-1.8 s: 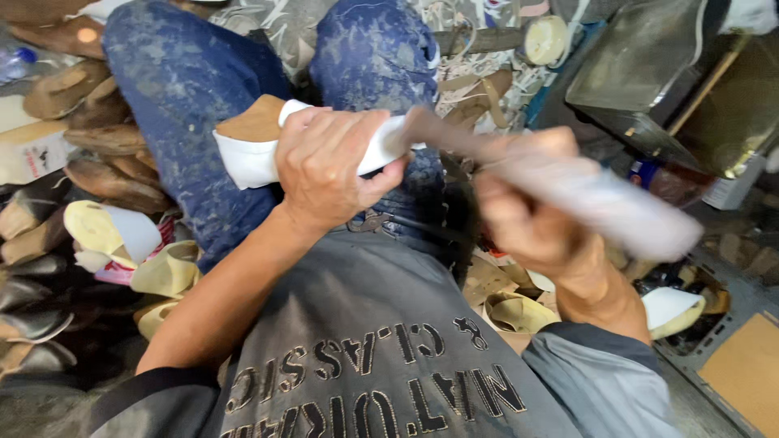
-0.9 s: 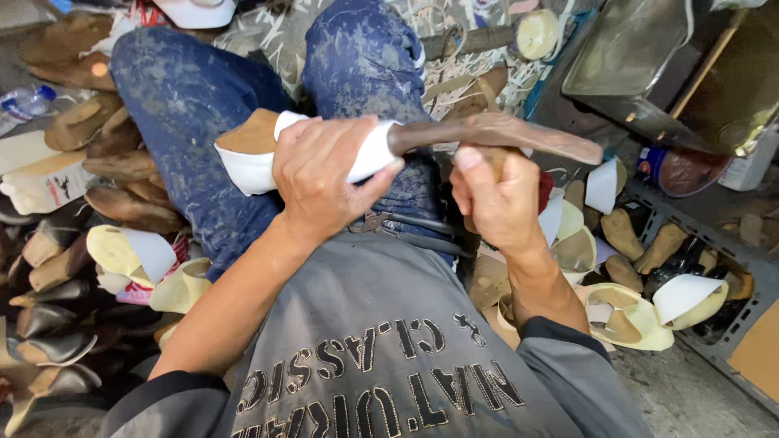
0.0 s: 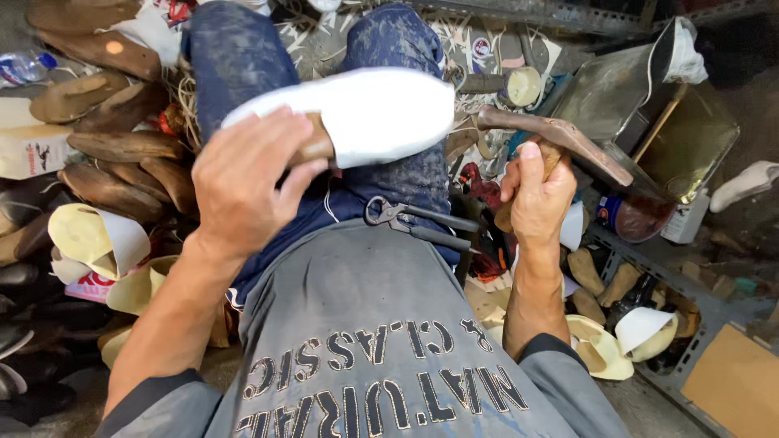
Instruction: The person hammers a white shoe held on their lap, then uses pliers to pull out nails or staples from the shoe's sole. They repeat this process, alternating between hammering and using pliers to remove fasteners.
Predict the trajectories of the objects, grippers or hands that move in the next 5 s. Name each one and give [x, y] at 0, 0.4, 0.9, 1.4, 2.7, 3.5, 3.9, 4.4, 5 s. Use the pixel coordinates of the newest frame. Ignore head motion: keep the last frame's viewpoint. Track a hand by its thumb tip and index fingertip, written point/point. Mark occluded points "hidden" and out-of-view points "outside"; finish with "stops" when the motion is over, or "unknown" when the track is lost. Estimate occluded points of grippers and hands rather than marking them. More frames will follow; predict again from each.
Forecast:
white shoe on wooden last: [341, 119] [330, 83] [321, 80] [315, 77] [309, 84] [302, 89] [307, 91] [310, 99] [320, 98]
cobbler's hammer with wooden handle: [550, 140] [497, 127] [457, 77] [436, 147] hidden outside stops
metal pincer pliers: [416, 223] [416, 223] [416, 223] [416, 223] [416, 223] [416, 223] [416, 223] [416, 223] [440, 221]
left hand: [328, 156]/[312, 124] [335, 116]/[313, 88] [330, 116]/[312, 93] [325, 109]/[303, 82] [309, 125]/[314, 107] [249, 79]/[323, 61] [251, 78]/[326, 62] [270, 84]/[328, 82] [332, 63]/[319, 21]
right hand: [528, 146]/[515, 157] [468, 126]/[454, 121] [432, 84]/[435, 119] [411, 154]/[429, 149] unknown

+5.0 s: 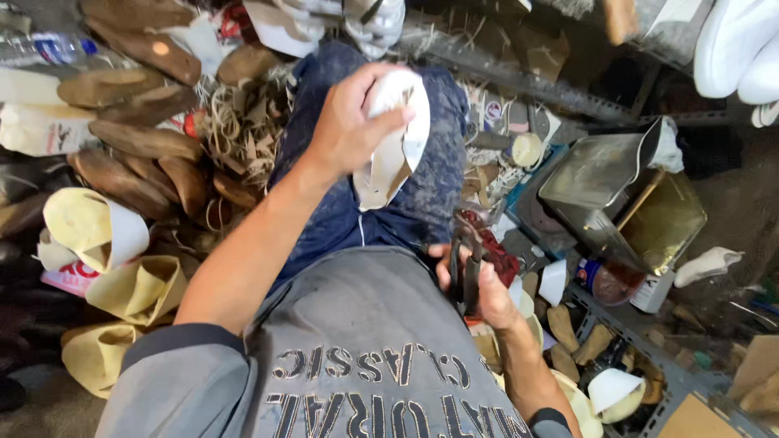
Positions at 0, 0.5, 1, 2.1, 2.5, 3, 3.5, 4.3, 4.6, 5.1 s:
white shoe on wooden last: [389, 134] [355, 124] [370, 114] [385, 114] [420, 102] [473, 136] [468, 126] [428, 166] [443, 167] [451, 172]
metal pincer pliers: [464, 258] [390, 192] [411, 175] [450, 167] [438, 256] [508, 212] [544, 240] [511, 198] [508, 201] [522, 211]
left hand: [409, 107]/[402, 71] [330, 127]/[363, 90] [338, 127]/[360, 86] [355, 128]/[370, 88] [403, 109]/[429, 47] [447, 178]/[505, 117] [474, 155]/[482, 77] [454, 158]/[459, 118] [464, 168]/[466, 125] [464, 189]/[472, 141]
right hand: [479, 253]/[435, 251] [398, 221]/[385, 186] [425, 207]/[411, 216] [463, 200]/[459, 214] [459, 277]/[433, 246] [513, 243]/[512, 196] [529, 269]/[520, 241] [498, 234]/[488, 228] [500, 226]/[482, 217] [516, 232]/[493, 233]

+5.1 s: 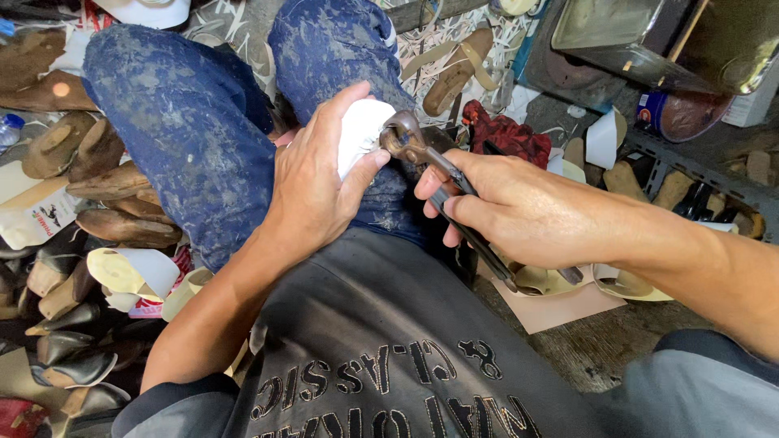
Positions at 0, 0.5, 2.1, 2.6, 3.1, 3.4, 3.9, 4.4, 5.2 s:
white shoe on wooden last: [353, 144] [351, 144] [277, 158] [267, 158] [267, 150] [264, 154] [260, 154] stops
metal pincer pliers: [441, 180] [430, 175] [376, 222] stops
red-handled scissors: hidden hidden hidden hidden hidden [475, 136] [486, 111] [491, 110] [473, 93]
left hand: [380, 155]/[362, 88] [378, 156]/[362, 89] [343, 160]/[282, 86] [332, 154]/[265, 82] [335, 159]/[273, 79] [339, 183]/[311, 78] [333, 182]/[308, 77] [333, 182]/[308, 79] [332, 176]/[299, 65]
right hand: [452, 199]/[427, 207] [450, 197]/[431, 204] outside unknown

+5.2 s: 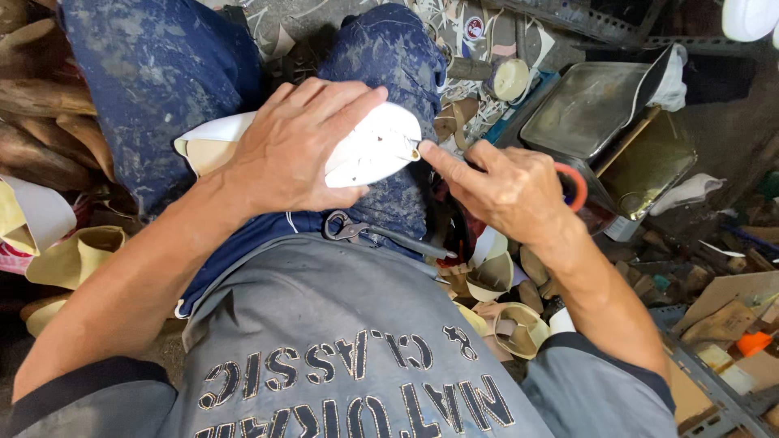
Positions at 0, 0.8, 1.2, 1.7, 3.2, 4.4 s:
white shoe on wooden last: [304, 146] [320, 139] [330, 146] [335, 154] [336, 148] [316, 157]
metal pincer pliers: [380, 237] [380, 237] [380, 237] [380, 237] [380, 237] [364, 286]
left hand: [360, 192]/[381, 90] [316, 125]/[298, 37] [320, 131]/[313, 40] [358, 78]/[356, 75] [334, 65]/[333, 72] [336, 184]/[315, 122]

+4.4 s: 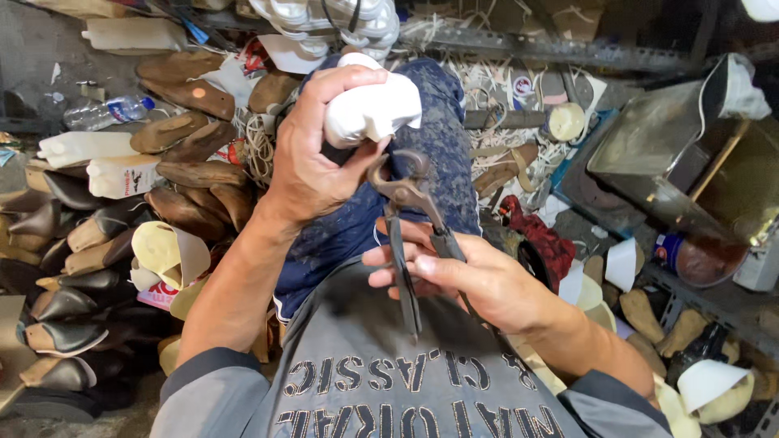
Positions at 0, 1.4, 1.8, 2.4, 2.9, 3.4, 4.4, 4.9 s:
white shoe on wooden last: [371, 107] [380, 133] [389, 136] [382, 108] [360, 140] [370, 91] [377, 114] [366, 104]
metal pincer pliers: [414, 225] [456, 230] [484, 248] [471, 189] [468, 253] [474, 173] [467, 184] [468, 169]
left hand: [386, 134]/[368, 76] [408, 193]/[382, 125] [414, 191]/[427, 159] [410, 156]/[397, 86] [381, 224]/[369, 131] [380, 131]/[399, 83] [385, 131]/[396, 89] [371, 135]/[385, 87]
right hand: [418, 261]/[379, 230] [450, 246]/[444, 224] [500, 262]/[475, 215] [492, 184]/[473, 166] [491, 228]/[471, 213] [516, 192]/[488, 148] [487, 206]/[492, 167] [490, 194]/[458, 140]

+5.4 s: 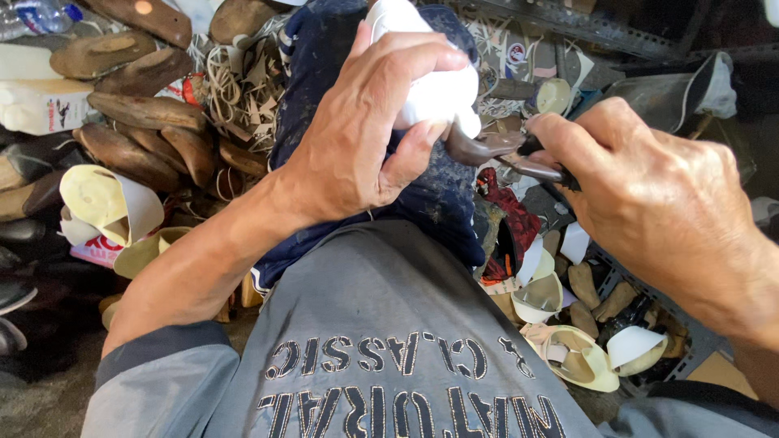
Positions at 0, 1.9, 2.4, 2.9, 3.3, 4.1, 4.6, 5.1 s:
white shoe on wooden last: [424, 73] [417, 46] [400, 40] [385, 35] [411, 50] [450, 113] [443, 110] [422, 42]
metal pincer pliers: [511, 155] [493, 180] [442, 197] [448, 205] [452, 200] [494, 232] [497, 215] [485, 162]
left hand: [438, 125]/[455, 71] [406, 66]/[422, 5] unknown
right hand: [561, 166]/[547, 128] [505, 224]/[498, 197] [443, 214]/[439, 232] [447, 227]/[442, 232] [450, 240]/[411, 191] [498, 279]/[447, 247] [507, 269]/[515, 205] [484, 202]/[465, 177]

